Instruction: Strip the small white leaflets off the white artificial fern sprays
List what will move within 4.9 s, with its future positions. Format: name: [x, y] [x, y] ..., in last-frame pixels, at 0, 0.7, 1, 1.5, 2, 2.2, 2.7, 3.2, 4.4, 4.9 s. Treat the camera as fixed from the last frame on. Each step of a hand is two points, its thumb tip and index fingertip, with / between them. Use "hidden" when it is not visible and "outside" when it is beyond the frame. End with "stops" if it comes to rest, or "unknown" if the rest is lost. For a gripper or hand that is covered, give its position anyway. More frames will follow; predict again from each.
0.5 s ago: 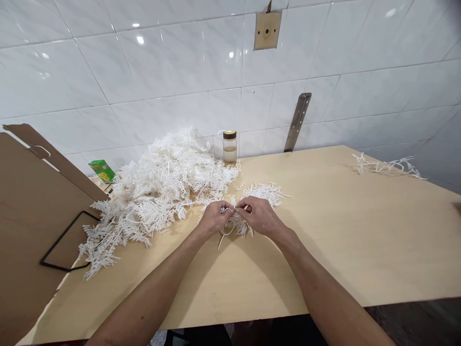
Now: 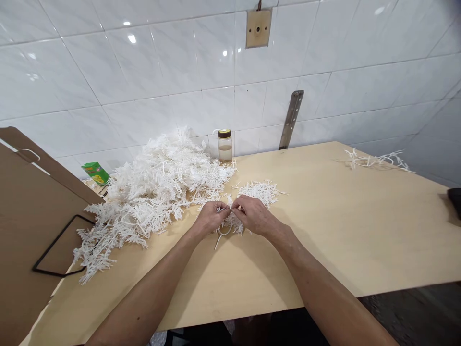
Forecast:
left hand: [232, 211]/[231, 215] [231, 208]/[230, 212] [232, 208]/[231, 211] [232, 207]/[231, 211] [232, 210]/[231, 214] [232, 210]/[230, 213] [230, 205]/[230, 209] [229, 206]/[228, 210] [225, 200]/[222, 209] [230, 204]/[226, 211]
right hand: [236, 209]/[234, 213] [249, 199]/[248, 201] [244, 197]/[242, 196] [236, 206]/[235, 210] [237, 207]/[234, 209] [242, 203]/[240, 206] [233, 205]/[233, 202] [234, 214]/[234, 217] [249, 197]/[250, 199] [232, 206]/[234, 212]

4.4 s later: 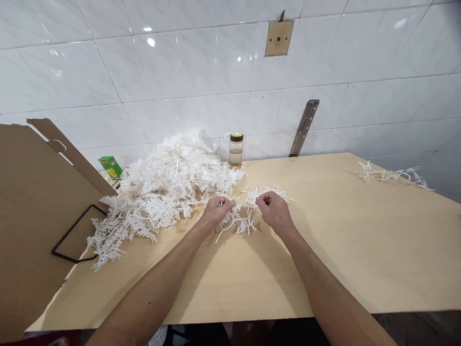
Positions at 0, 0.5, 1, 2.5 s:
right hand: [258, 201]/[259, 203] [242, 208]/[242, 214] [241, 213]/[246, 218] [240, 207]/[242, 216]

